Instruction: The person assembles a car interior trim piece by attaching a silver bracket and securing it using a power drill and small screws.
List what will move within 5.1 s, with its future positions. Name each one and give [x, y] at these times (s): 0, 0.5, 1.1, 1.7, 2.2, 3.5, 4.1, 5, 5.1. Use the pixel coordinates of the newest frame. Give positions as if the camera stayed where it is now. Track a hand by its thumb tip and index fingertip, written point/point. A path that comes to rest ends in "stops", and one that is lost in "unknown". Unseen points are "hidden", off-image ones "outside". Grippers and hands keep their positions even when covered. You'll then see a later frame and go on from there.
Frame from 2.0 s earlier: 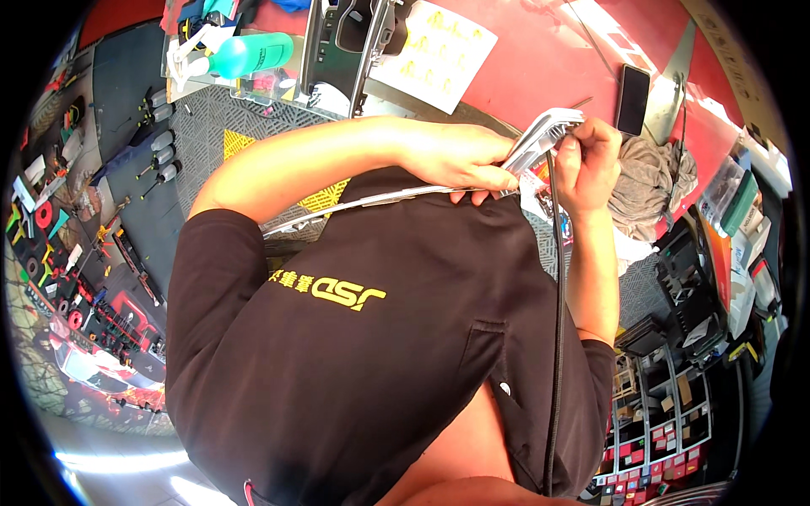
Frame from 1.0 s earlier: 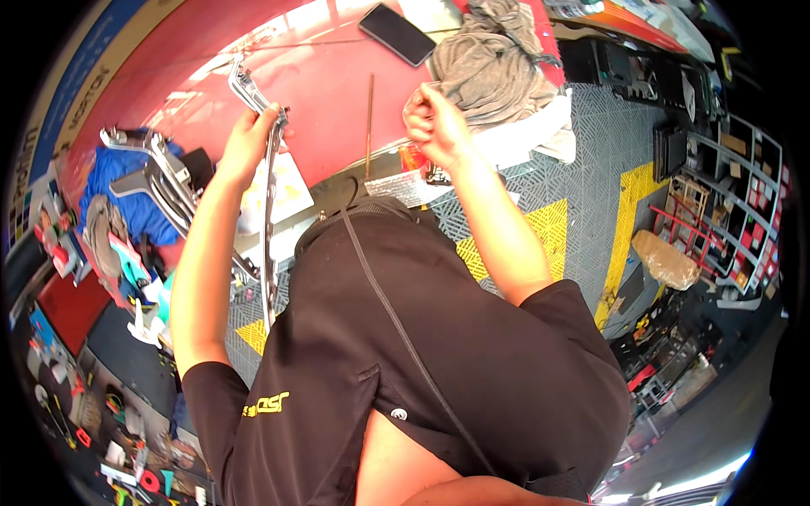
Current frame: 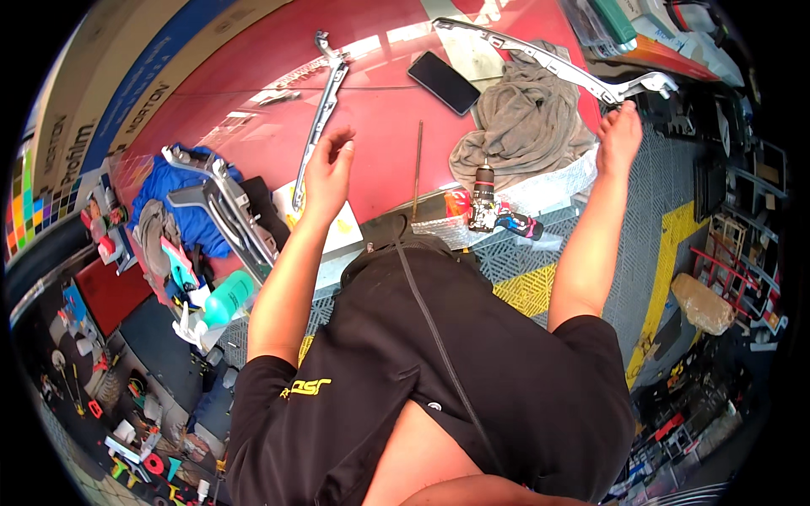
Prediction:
silver trim strip: [559, 66] [344, 390] [356, 427] [362, 410] [363, 400] [358, 423] [363, 403] [355, 367] [353, 359]
left hand: [351, 144]/[347, 129] [375, 296]/[380, 267] [369, 352]/[367, 322] [373, 353]/[385, 325] [380, 346]/[385, 332] [387, 349]/[381, 308] [400, 353]/[397, 332] [377, 331]/[376, 321] [373, 319]/[374, 312]
right hand: [625, 101]/[614, 111] [388, 276]/[390, 251] [383, 327]/[380, 337] [386, 346]/[391, 329] [388, 326]/[385, 316] [366, 315]/[353, 323] [394, 302]/[381, 296] [365, 230]/[359, 221] [359, 220]/[352, 206]

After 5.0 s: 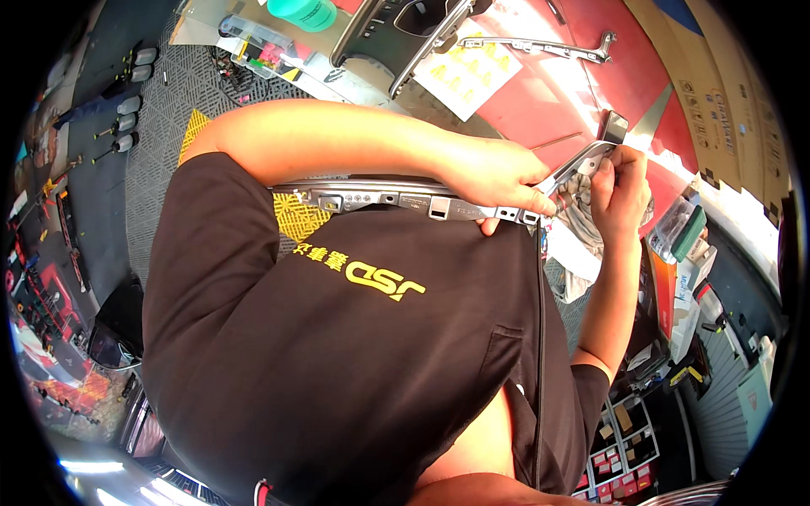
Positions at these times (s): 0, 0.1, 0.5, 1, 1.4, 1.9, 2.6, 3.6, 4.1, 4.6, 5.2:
silver trim strip: [458, 209] [466, 204] [489, 197] [486, 202] [485, 101] [597, 96] stops
black console panel with cup holders: [405, 28] [405, 28] [405, 28] [405, 28] [405, 28] [405, 28] outside [509, 6] [538, 19] [550, 32] [549, 31]
left hand: [557, 214]/[521, 200] [566, 204]/[528, 192] [579, 183]/[550, 186] [581, 192]/[560, 196] [566, 91]/[550, 91] [558, 19]/outside [530, 35]/[524, 12] [544, 66]/[539, 41] [543, 75]/[578, 53] [550, 86]/[598, 77] [549, 90]/[598, 79]
right hand: [604, 158]/[611, 153] [607, 150]/[616, 142] [617, 139]/[620, 133] [613, 149]/[610, 141] [606, 171]/[600, 156] [604, 169]/[600, 163] [565, 35]/[557, 33] [576, 57]/[566, 53] [598, 82]/[577, 69] [608, 99]/[589, 94] [596, 96]/[581, 84]

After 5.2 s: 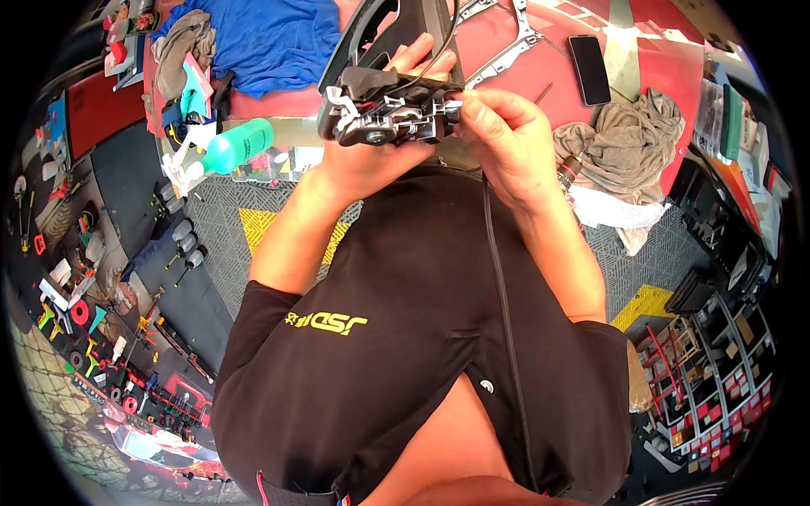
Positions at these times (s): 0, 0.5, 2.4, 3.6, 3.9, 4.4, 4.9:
black console panel with cup holders: [395, 48] [393, 58] [418, 62] [419, 74] [417, 75] [418, 72] [405, 74]
left hand: [427, 127]/[455, 82] [432, 136]/[458, 95] [457, 143]/[485, 110] [461, 152]/[498, 108] [457, 150]/[493, 109] [453, 153]/[491, 115] [402, 188]/[425, 151]
right hand: [463, 109]/[448, 99] [459, 132]/[460, 117] [540, 133]/[532, 108] [531, 139]/[542, 119] [519, 151]/[537, 139] [517, 157]/[533, 139] [578, 99]/[566, 79]

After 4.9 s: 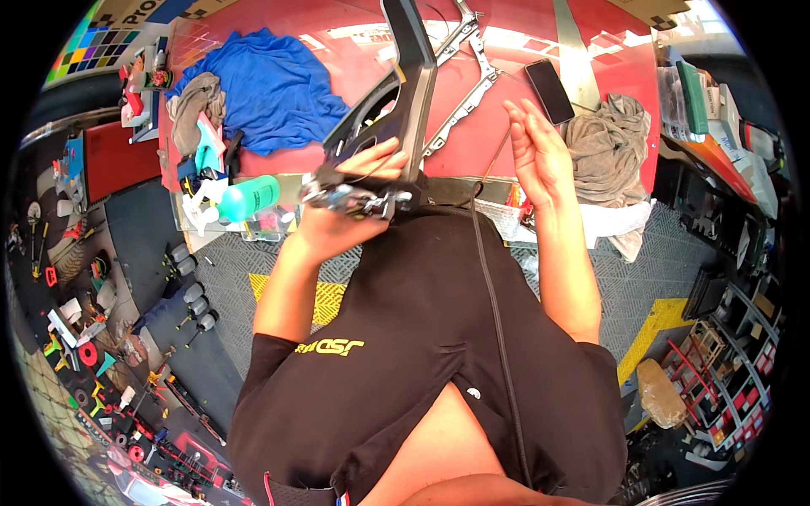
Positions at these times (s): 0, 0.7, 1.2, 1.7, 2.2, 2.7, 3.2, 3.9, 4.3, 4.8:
black console panel with cup holders: [386, 120] [364, 189] [387, 188] [381, 188] [373, 189] [365, 180] [360, 178] [351, 158] [355, 162] [356, 165]
left hand: [389, 208]/[400, 168] [296, 284]/[275, 243] [317, 264]/[311, 224] [316, 261]/[310, 222] [312, 260]/[305, 221] [298, 256]/[287, 215] [290, 257]/[280, 214] [280, 246]/[262, 193] [295, 239]/[278, 192] [305, 233]/[294, 190]
right hand: [532, 114]/[521, 100] [495, 31]/[473, 15] [483, 28]/[475, 22] [477, 13]/[500, 27] [471, 14]/[501, 25] [446, 12]/[412, 30] [440, 8]/[410, 36] [495, 99]/[486, 83] [463, 95]/[460, 76] [461, 97]/[465, 77]

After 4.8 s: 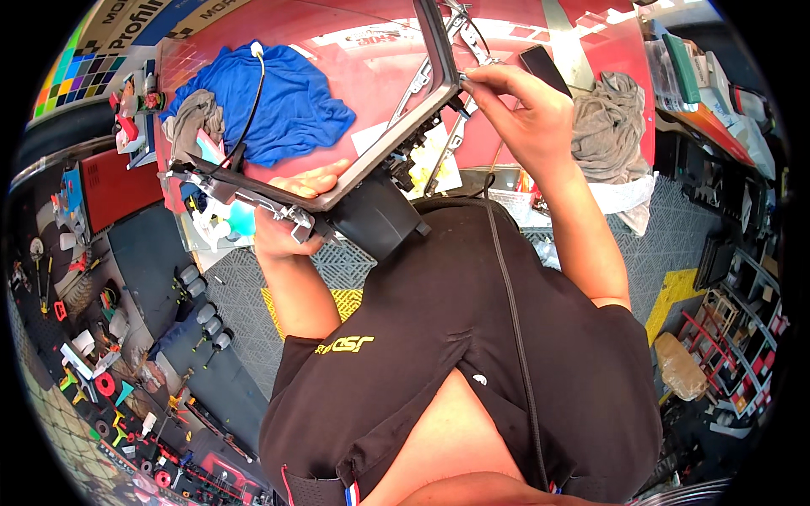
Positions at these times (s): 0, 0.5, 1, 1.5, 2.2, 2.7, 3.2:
black console panel with cup holders: [377, 162] [381, 173] [394, 175] [383, 188] [381, 186] [387, 191] [392, 203]
left hand: [328, 236]/[315, 192] [328, 249]/[314, 210] [330, 260]/[319, 221] [326, 275]/[324, 227] [317, 270]/[308, 229] [318, 280]/[322, 231] [344, 272]/[334, 236]
right hand: [472, 87]/[474, 68] [479, 93]/[471, 77] [481, 97]/[457, 72] [478, 89]/[444, 68] [482, 93]/[462, 75] [472, 107]/[477, 95] [476, 113]/[484, 103]

